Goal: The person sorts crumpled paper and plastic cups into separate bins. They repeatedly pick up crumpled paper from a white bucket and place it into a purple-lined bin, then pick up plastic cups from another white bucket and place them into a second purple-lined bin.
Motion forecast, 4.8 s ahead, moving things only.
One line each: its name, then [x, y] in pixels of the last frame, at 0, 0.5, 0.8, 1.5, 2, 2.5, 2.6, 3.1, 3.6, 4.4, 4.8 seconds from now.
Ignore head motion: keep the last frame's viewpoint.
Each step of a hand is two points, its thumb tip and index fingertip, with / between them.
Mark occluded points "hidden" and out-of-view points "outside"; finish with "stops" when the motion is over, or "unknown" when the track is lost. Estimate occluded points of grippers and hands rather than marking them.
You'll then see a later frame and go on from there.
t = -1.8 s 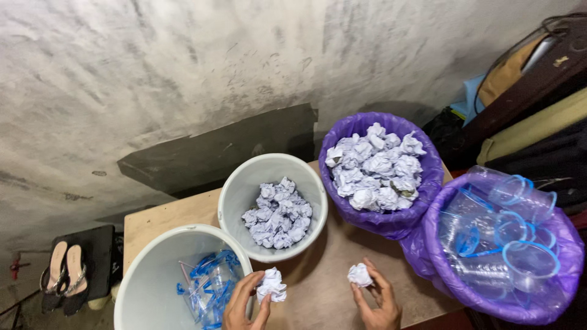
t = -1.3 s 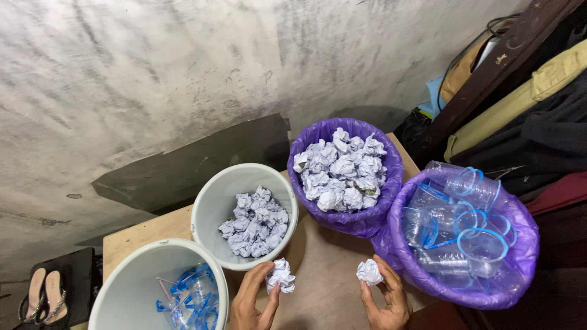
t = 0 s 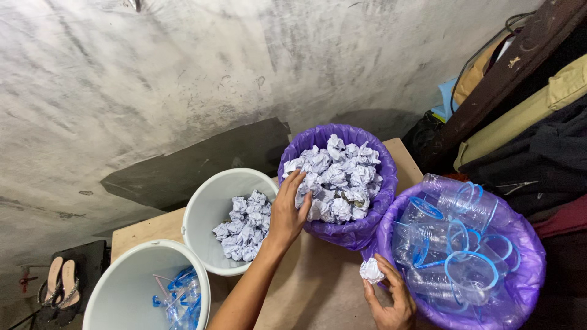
crumpled white paper ball: [371, 270] [370, 237] [358, 198] [353, 194] hidden hidden hidden hidden hidden hidden hidden
left hand: [309, 194]/[303, 173] [290, 225]/[282, 205] [281, 249]/[274, 232] [275, 258]/[267, 240] [270, 275]/[264, 257] [256, 295]/[248, 277] [252, 298]/[243, 280] [227, 309]/[217, 292] [173, 322]/[163, 306] [136, 324]/[128, 307] [153, 306]/[148, 290]
right hand: [364, 282]/[381, 262] [364, 250]/[377, 228] [356, 209]/[363, 188] [349, 206]/[355, 185] [328, 276]/[335, 257] [309, 293]/[311, 270] [304, 289]/[306, 265] [269, 307]/[271, 272] [217, 319]/[213, 289] [172, 303]/[161, 290] [196, 279]/[190, 267]

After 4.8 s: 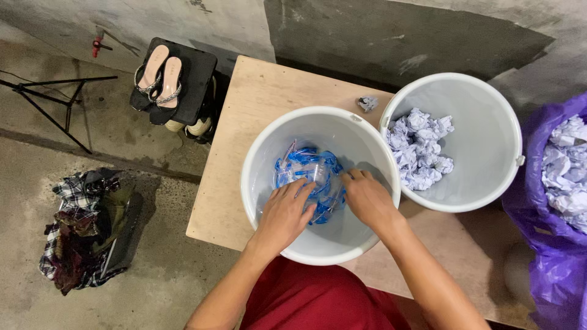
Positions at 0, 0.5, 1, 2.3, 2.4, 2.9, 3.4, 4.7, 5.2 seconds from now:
clear plastic cup with blue rim: [312, 175] [312, 175] [309, 173] [328, 175] [335, 175] [358, 207] [370, 256] [512, 313] outside
left hand: [314, 206]/[311, 184] [306, 200]/[307, 180] [304, 200]/[305, 179] [311, 190]/[314, 160] [319, 190]/[322, 159] [342, 231]/[346, 196] [358, 281]/[366, 247] outside/[532, 315] outside
right hand: [350, 197]/[345, 179] [337, 206]/[337, 176] [336, 176]/[337, 179] [368, 181]/[369, 165] [366, 190]/[369, 176] [392, 233]/[397, 217] [402, 289]/[407, 271] outside outside

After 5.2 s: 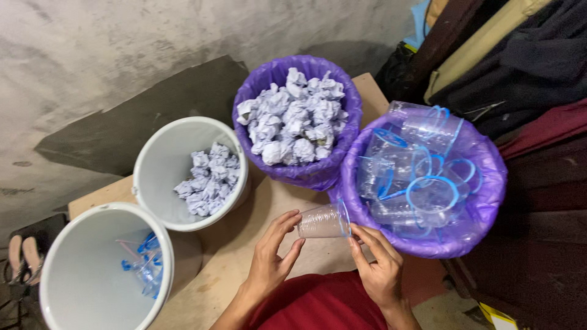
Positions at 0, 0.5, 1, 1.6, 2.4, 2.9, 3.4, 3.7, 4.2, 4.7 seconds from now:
clear plastic cup with blue rim: [324, 221] [367, 191] [368, 189] [384, 182] [384, 192] [388, 196] stops
left hand: [303, 241]/[300, 217] [346, 213]/[343, 185] [349, 210]/[343, 185] [365, 200]/[358, 177] [370, 211]/[361, 175] [361, 220]/[348, 180] [301, 256]/[281, 225] [295, 258]/[275, 230] [263, 259]/[243, 236] [212, 251]/[195, 230]
right hand: [351, 240]/[354, 225] [405, 231]/[412, 218] [417, 229]/[423, 218] [414, 204]/[422, 188] [402, 204]/[407, 187] [384, 234]/[400, 203] [337, 272]/[339, 237] [331, 268]/[332, 236] [309, 260]/[311, 229] [256, 246]/[254, 220]

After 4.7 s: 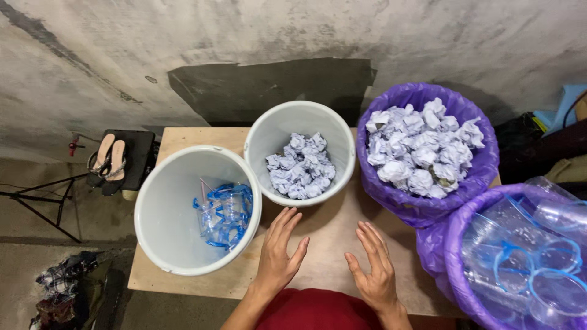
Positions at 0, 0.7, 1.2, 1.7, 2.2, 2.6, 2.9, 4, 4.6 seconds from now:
crumpled white paper ball: hidden hidden hidden hidden [309, 178] [314, 188] [316, 194] [350, 260] [423, 238]
small crumpled white paper ball: hidden hidden hidden hidden hidden hidden hidden [276, 256] [313, 235]
left hand: [306, 240]/[299, 214] [278, 197]/[272, 175] [278, 184]/[273, 166] [281, 162]/[280, 144] [285, 164]/[286, 162] [283, 167]/[282, 164] [286, 166]/[287, 163] [272, 264]/[281, 245] [306, 247]/[319, 229]
right hand: [348, 254]/[359, 230] [308, 171]/[306, 154] [316, 166]/[312, 162] [313, 166]/[317, 152] [306, 187]/[314, 174] [308, 199]/[318, 186] [311, 205]/[320, 195] [345, 273]/[351, 251] [410, 250]/[424, 233]

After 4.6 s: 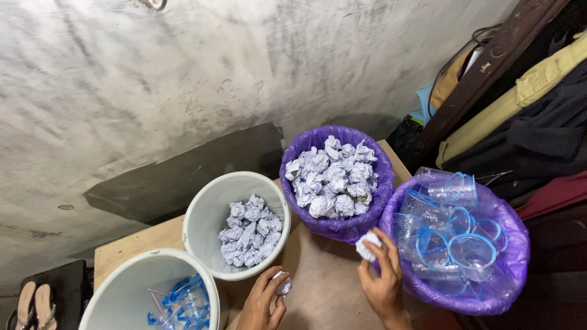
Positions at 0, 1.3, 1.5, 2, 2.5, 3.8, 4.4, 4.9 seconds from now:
small crumpled white paper ball: [283, 284] [317, 241] [325, 202] hidden hidden hidden hidden hidden
left hand: [280, 299]/[285, 276] [316, 254]/[313, 232] [322, 215]/[317, 194] [335, 172]/[327, 147] [317, 211]/[308, 188] [251, 306]/[243, 285] [235, 289]/[228, 273] [230, 279]/[222, 263]
right hand: [365, 260]/[367, 241] [353, 280]/[357, 260] [354, 278]/[357, 260] [361, 260]/[365, 243] [357, 264]/[361, 245] [300, 297]/[302, 276] [251, 238]/[248, 220] [264, 210]/[258, 199]

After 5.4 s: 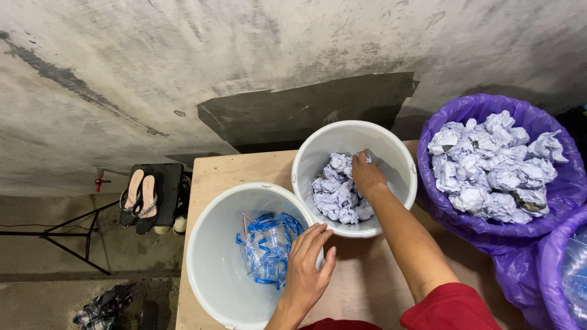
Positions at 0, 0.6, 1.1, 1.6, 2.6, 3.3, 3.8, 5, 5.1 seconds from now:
crumpled white paper ball: hidden hidden hidden [397, 241] [405, 267] [402, 289] [410, 313] [569, 220] [576, 208]
small crumpled white paper ball: hidden hidden hidden hidden hidden [314, 271] [330, 283] [422, 261] [420, 257]
left hand: [332, 251]/[329, 232] [330, 234]/[327, 216] [337, 211]/[334, 193] [352, 187]/[353, 179] [352, 180]/[358, 171] [310, 279]/[312, 258] [321, 290]/[328, 273] [411, 274]/[421, 251] [410, 270]/[417, 247]
right hand: [358, 172]/[357, 158] [362, 177]/[360, 168] [368, 174]/[368, 163] [393, 253]/[404, 240] [400, 279]/[412, 271] [400, 299]/[416, 288] [404, 324]/[420, 314] [560, 236]/[582, 220] [565, 220]/outside

